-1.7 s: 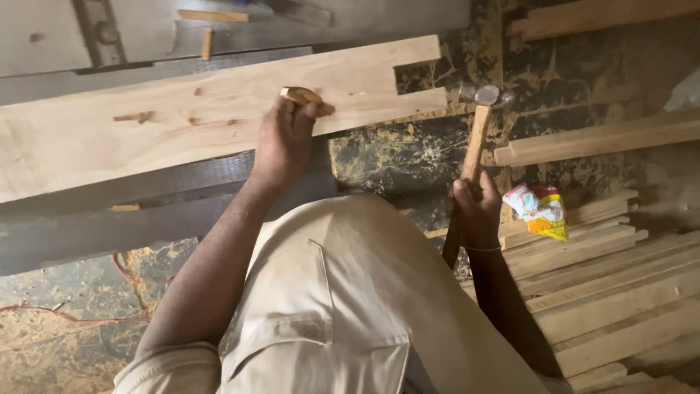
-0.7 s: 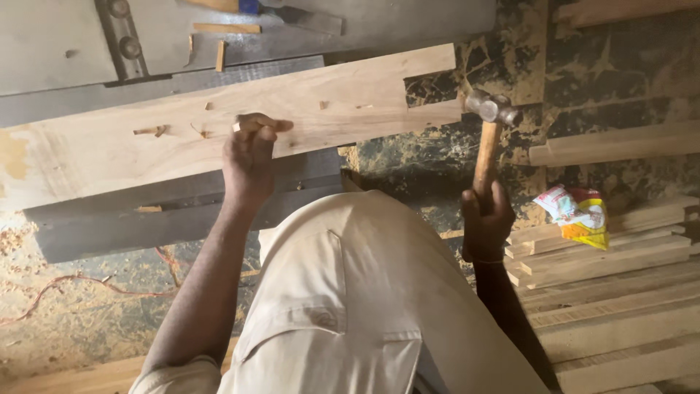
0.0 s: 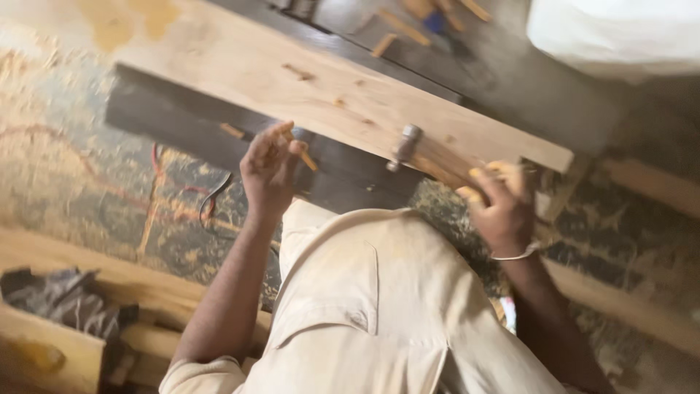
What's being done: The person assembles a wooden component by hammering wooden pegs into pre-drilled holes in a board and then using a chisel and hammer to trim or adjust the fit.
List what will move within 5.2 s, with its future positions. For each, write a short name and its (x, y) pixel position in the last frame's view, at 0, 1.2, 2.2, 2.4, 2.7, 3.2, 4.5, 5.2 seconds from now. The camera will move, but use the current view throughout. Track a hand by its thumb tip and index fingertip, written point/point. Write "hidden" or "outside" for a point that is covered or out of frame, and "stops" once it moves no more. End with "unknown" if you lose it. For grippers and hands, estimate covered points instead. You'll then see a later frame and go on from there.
ball-peen hammer with wooden handle: (443, 171) (406, 163) stops
chisel with wooden handle and blue rings: (435, 22) (588, 60) (449, 81) (449, 86) (445, 91) (461, 94) (463, 113) (433, 101)
thin wooden peg stick: (300, 151) (390, 113) (406, 93) (406, 95) (408, 86) (407, 90) (401, 94) (398, 92)
left hand: (298, 146)/(288, 123) (388, 102)/(389, 90) (410, 87)/(410, 72) (411, 85)/(411, 75) (413, 81)/(410, 74) (416, 81)/(404, 78) (403, 87)/(394, 85) (404, 84)/(390, 82)
right hand: (466, 186)/(475, 168) (549, 47)/(580, 16) (444, 75)/(460, 67) (453, 82)/(462, 76) (466, 91)/(473, 79) (469, 84)/(483, 76) (457, 105)/(470, 103) (452, 102)/(466, 96)

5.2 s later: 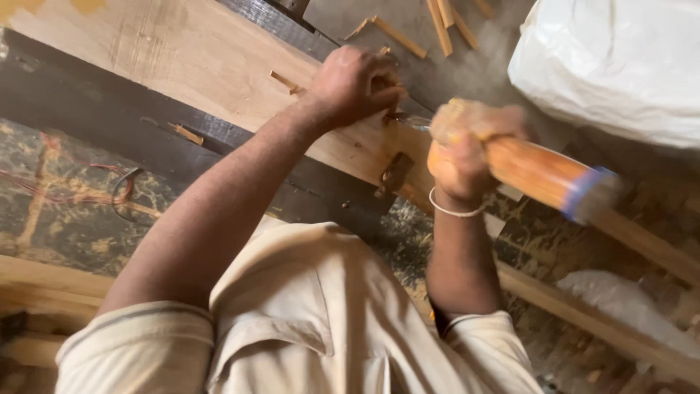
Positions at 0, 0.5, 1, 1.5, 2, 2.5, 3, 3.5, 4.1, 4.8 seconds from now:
chisel with wooden handle and blue rings: (481, 150) (477, 138) (532, 180) (509, 163) (483, 148) (467, 145) (525, 177) (574, 199) (537, 189) (495, 145)
right hand: (483, 141)/(497, 136) (490, 151)/(506, 146) (494, 159)/(507, 160) (491, 155)/(497, 160) (476, 148)/(491, 148) (464, 155)/(483, 149) (472, 155)/(489, 150) (480, 158)/(498, 155) (482, 158)/(497, 157) (476, 144)/(491, 131)

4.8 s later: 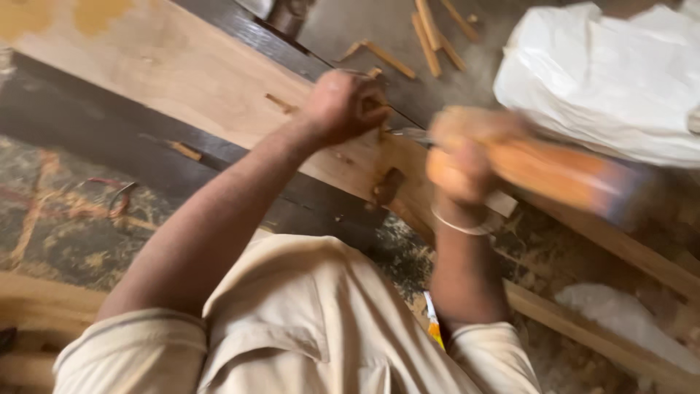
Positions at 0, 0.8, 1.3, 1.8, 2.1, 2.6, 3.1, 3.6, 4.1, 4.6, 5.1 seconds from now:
ball-peen hammer with wooden handle: (409, 217) (409, 217) (410, 203) (430, 273) (455, 311) (474, 299) (490, 264) (503, 271) (521, 319) (486, 288) (513, 264)
chisel with wooden handle and blue rings: (481, 151) (485, 60) (368, 10) stops
thin wooden peg stick: (381, 116) (364, 125) (264, 214) (416, 181) (477, 188) hidden hidden hidden hidden hidden hidden
left hand: (384, 103)/(371, 99) (353, 111)/(357, 108) (266, 210)/(265, 204) (419, 199)/(415, 183) (478, 194)/(475, 191) (465, 193)/(461, 190) (461, 202)/(460, 197) (449, 193)/(474, 175) (456, 197)/(475, 171) (453, 193)/(479, 168) (457, 191)/(481, 162)
right hand: (463, 151)/(476, 138) (480, 30)/(486, 46) (392, 177)/(408, 153) (398, 281)/(392, 275) (420, 316)/(408, 315) (419, 311)/(421, 306) (427, 258)/(437, 255) (435, 261)/(445, 257) (449, 287)/(449, 279) (427, 260)/(432, 260) (438, 258)/(443, 253)

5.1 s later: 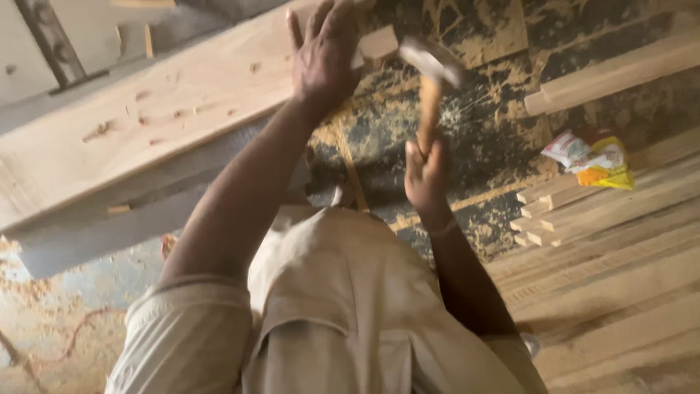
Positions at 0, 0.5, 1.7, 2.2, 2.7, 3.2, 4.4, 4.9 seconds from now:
ball-peen hammer with wooden handle: (429, 107) (480, 173) (449, 138) (501, 51) (452, 216) (459, 227) (453, 218) (454, 225)
chisel with wooden handle and blue rings: (161, 19) (161, 19) (161, 19) (161, 19) (161, 19) (161, 19) (161, 19) (143, 18)
left hand: (371, 69)/(359, 14) (373, 66)/(358, 10) (337, 87)/(331, 4) (379, 82)/outside (371, 49)/outside (385, 91)/(379, 53) (391, 31)/outside unknown
right hand: (414, 154)/(423, 143) (419, 156)/(423, 148) (473, 105)/(479, 98) (522, 65)/(540, 55) (451, 235)/(463, 239) (450, 238)/(452, 236) (445, 223)/(449, 239) (422, 234)/(426, 244)

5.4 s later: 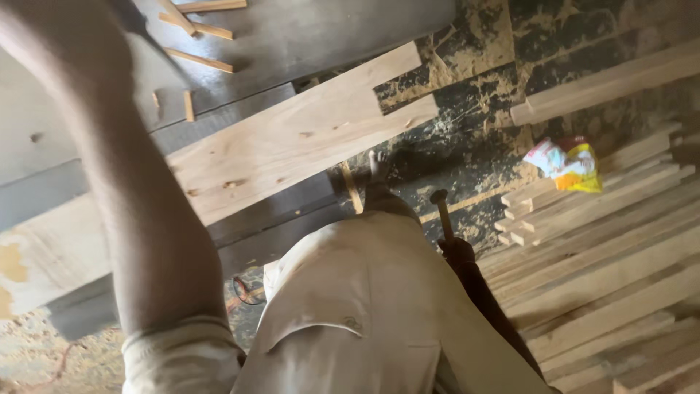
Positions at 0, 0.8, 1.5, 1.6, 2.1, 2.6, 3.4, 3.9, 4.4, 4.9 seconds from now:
ball-peen hammer with wooden handle: (446, 224) (531, 146) (658, 126) (676, 130) (638, 141) outside (663, 140) outside outside outside
chisel with wooden handle and blue rings: (126, 16) (496, 146) (501, 133) (502, 132) (511, 136) (506, 135) (514, 133) (503, 140) (508, 143) (502, 148)
left hand: outside (536, 140)/(560, 107) (550, 108)/(551, 85) (554, 110)/(552, 84) (561, 111)/(549, 84) (549, 106)/(536, 90) (568, 111)/(566, 86) (559, 101)/(548, 83) (557, 106)/(556, 79) (552, 105)/(540, 93)
right hand: (438, 243)/(437, 240) (522, 151)/(520, 157) (630, 143)/(625, 127) (652, 144)/(646, 127) (612, 174)/(619, 159) (683, 159)/(686, 135) (623, 168)/(633, 135) (695, 166)/outside (688, 169)/outside (651, 178)/(667, 158)

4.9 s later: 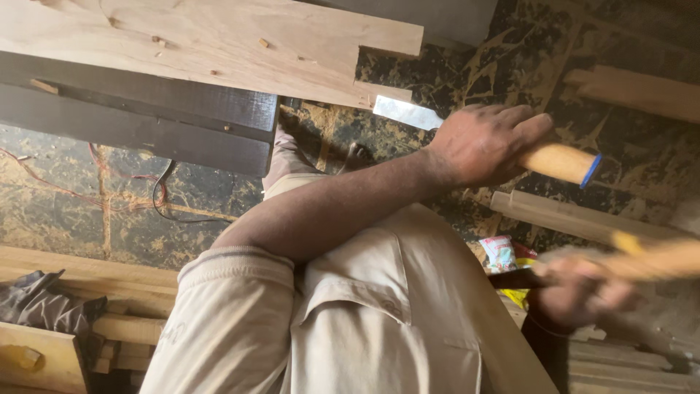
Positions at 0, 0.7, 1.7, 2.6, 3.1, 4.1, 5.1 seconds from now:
ball-peen hammer with wooden handle: (645, 266) (583, 226) (549, 239) (504, 243) (505, 245) (451, 162) (531, 240)
chisel with wooden handle and blue rings: (483, 136) (470, 131) (340, 102) (340, 107) (348, 108) (313, 86) (329, 95)
left hand: (540, 152)/(538, 131) (525, 153)/(530, 126) (387, 119)/(382, 89) (380, 131)/(389, 98) (396, 133)/(408, 95) (366, 104)/(362, 74) (371, 112)/(368, 90)
right hand: (584, 268)/(606, 256) (541, 244)/(562, 225) (506, 232)/(533, 206) (477, 203)/(479, 193) (415, 186)/(425, 175) (438, 188)/(452, 169) (485, 242)/(528, 211)

